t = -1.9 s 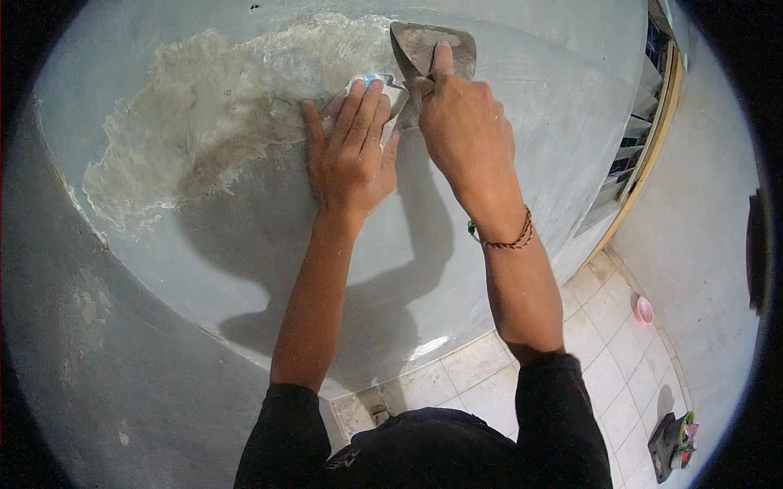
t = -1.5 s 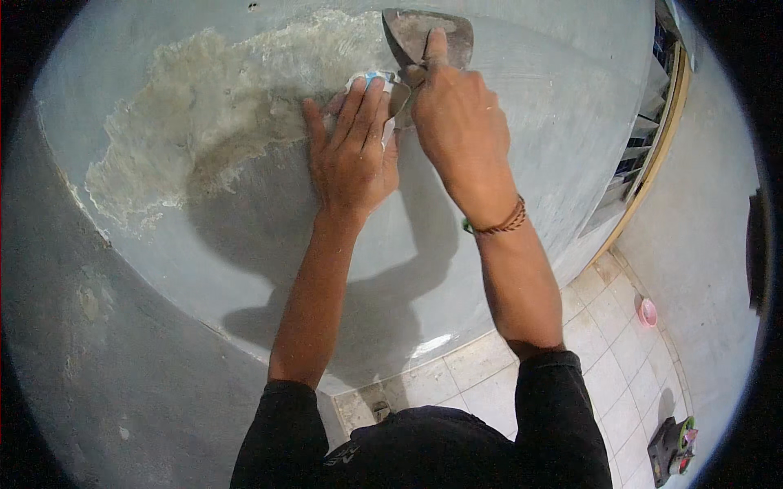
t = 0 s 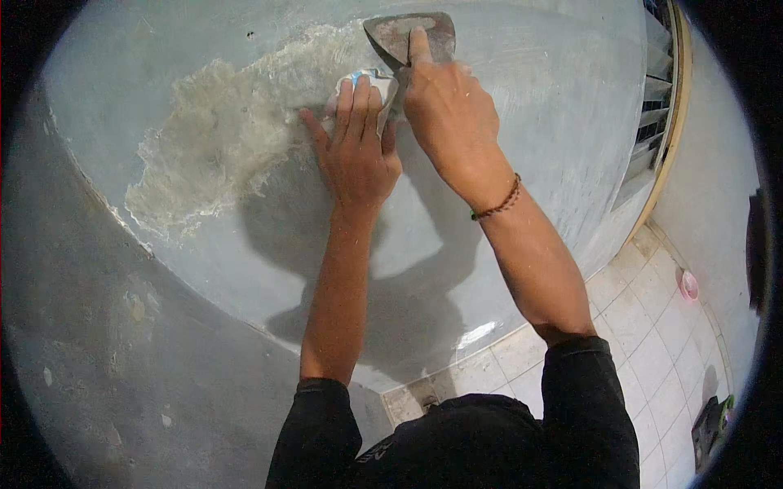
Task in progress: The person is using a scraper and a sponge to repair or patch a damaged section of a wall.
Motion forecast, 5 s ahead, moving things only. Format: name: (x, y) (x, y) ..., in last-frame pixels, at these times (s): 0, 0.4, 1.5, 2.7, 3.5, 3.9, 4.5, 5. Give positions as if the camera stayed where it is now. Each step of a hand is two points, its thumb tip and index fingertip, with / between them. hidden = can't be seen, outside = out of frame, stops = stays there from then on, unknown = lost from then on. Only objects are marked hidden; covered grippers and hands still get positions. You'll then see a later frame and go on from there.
metal scraper with yellow handle: (412, 49) (411, 49) (385, 60) (512, 149) (544, 170) (548, 167) (540, 164) (444, 280)
white and blue sanding pad: (366, 90) (361, 92) (340, 96) (411, 73) (394, 53) (393, 65) (338, 62) (399, 312)
left hand: (390, 121)/(378, 91) (379, 122)/(369, 87) (366, 127)/(350, 97) (415, 89)/(405, 53) (411, 77)/(407, 40) (403, 79)/(397, 41) (365, 95)/(359, 57) (372, 321)/(384, 304)
right hand: (418, 84)/(427, 45) (421, 81)/(424, 43) (385, 94)/(392, 49) (500, 173)/(516, 135) (535, 199)/(546, 158) (542, 193)/(551, 152) (535, 198)/(541, 156) (461, 311)/(460, 250)

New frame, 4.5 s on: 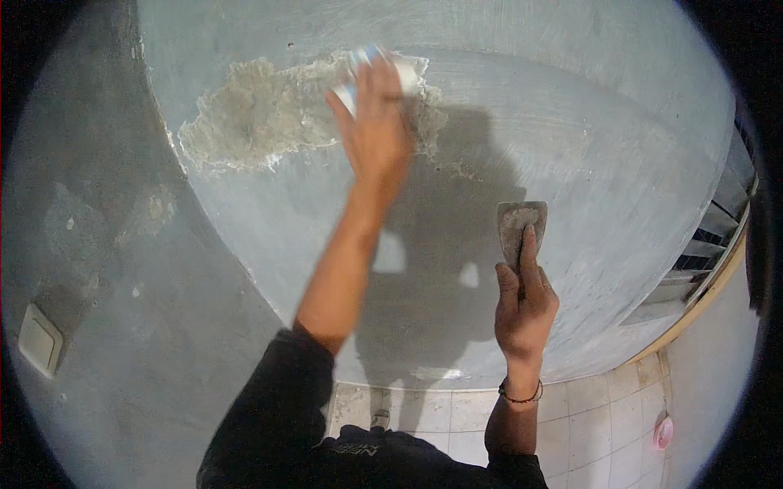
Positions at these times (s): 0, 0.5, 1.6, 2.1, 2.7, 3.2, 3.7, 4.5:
metal scraper with yellow handle: (521, 240) (382, 300) (322, 358) (278, 337) (303, 325) (280, 202) (270, 143) (304, 307)
white and blue sanding pad: (373, 81) (351, 309) (429, 298) (293, 123) (327, 96) (333, 61) (319, 71) (412, 276)
left hand: (389, 117)/(392, 82) (323, 304)/(345, 297) (313, 352)/(344, 340) (268, 333)/(299, 327) (290, 318)/(318, 313) (288, 211)/(294, 204) (271, 147)/(275, 156) (308, 316)/(306, 312)
right hand: (501, 269)/(526, 232) (386, 333)/(406, 282) (441, 309)/(442, 292) (316, 146)/(308, 115) (339, 125)/(329, 96) (340, 109)/(325, 76) (332, 116)/(319, 80) (408, 286)/(413, 268)

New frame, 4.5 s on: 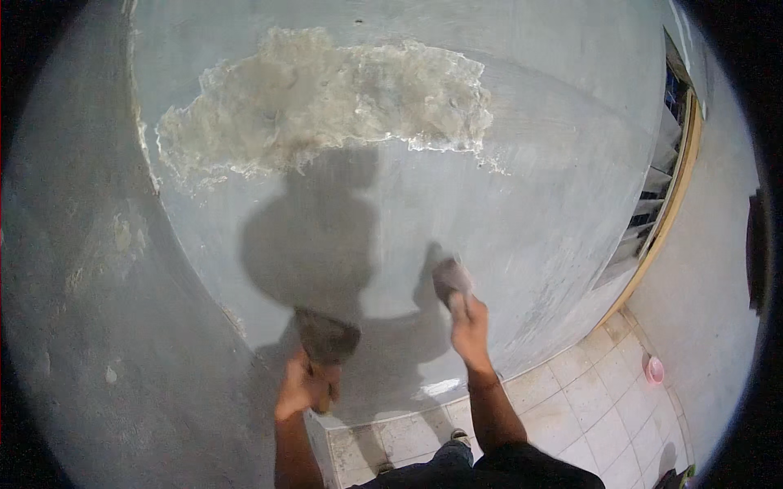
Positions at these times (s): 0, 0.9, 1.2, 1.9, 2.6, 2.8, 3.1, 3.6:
metal scraper with yellow handle: (327, 348) (393, 393) (401, 386) (468, 404) (543, 444) (524, 438) (543, 369) (504, 380)
white and blue sanding pad: (451, 280) (428, 423) (435, 411) (481, 431) (576, 439) (546, 430) (595, 353) (574, 271)
left hand: (336, 358)/(329, 355) (402, 410)/(396, 389) (420, 411)/(412, 390) (472, 429)/(466, 413) (559, 456)/(549, 446) (546, 440)/(537, 432) (552, 375)/(552, 375) (520, 379)/(507, 380)
right hand: (452, 290)/(449, 272) (430, 419)/(423, 409) (434, 412)/(434, 387) (491, 444)/(496, 433) (570, 443)/(572, 418) (553, 432)/(549, 416) (597, 354)/(587, 361) (574, 276)/(567, 268)

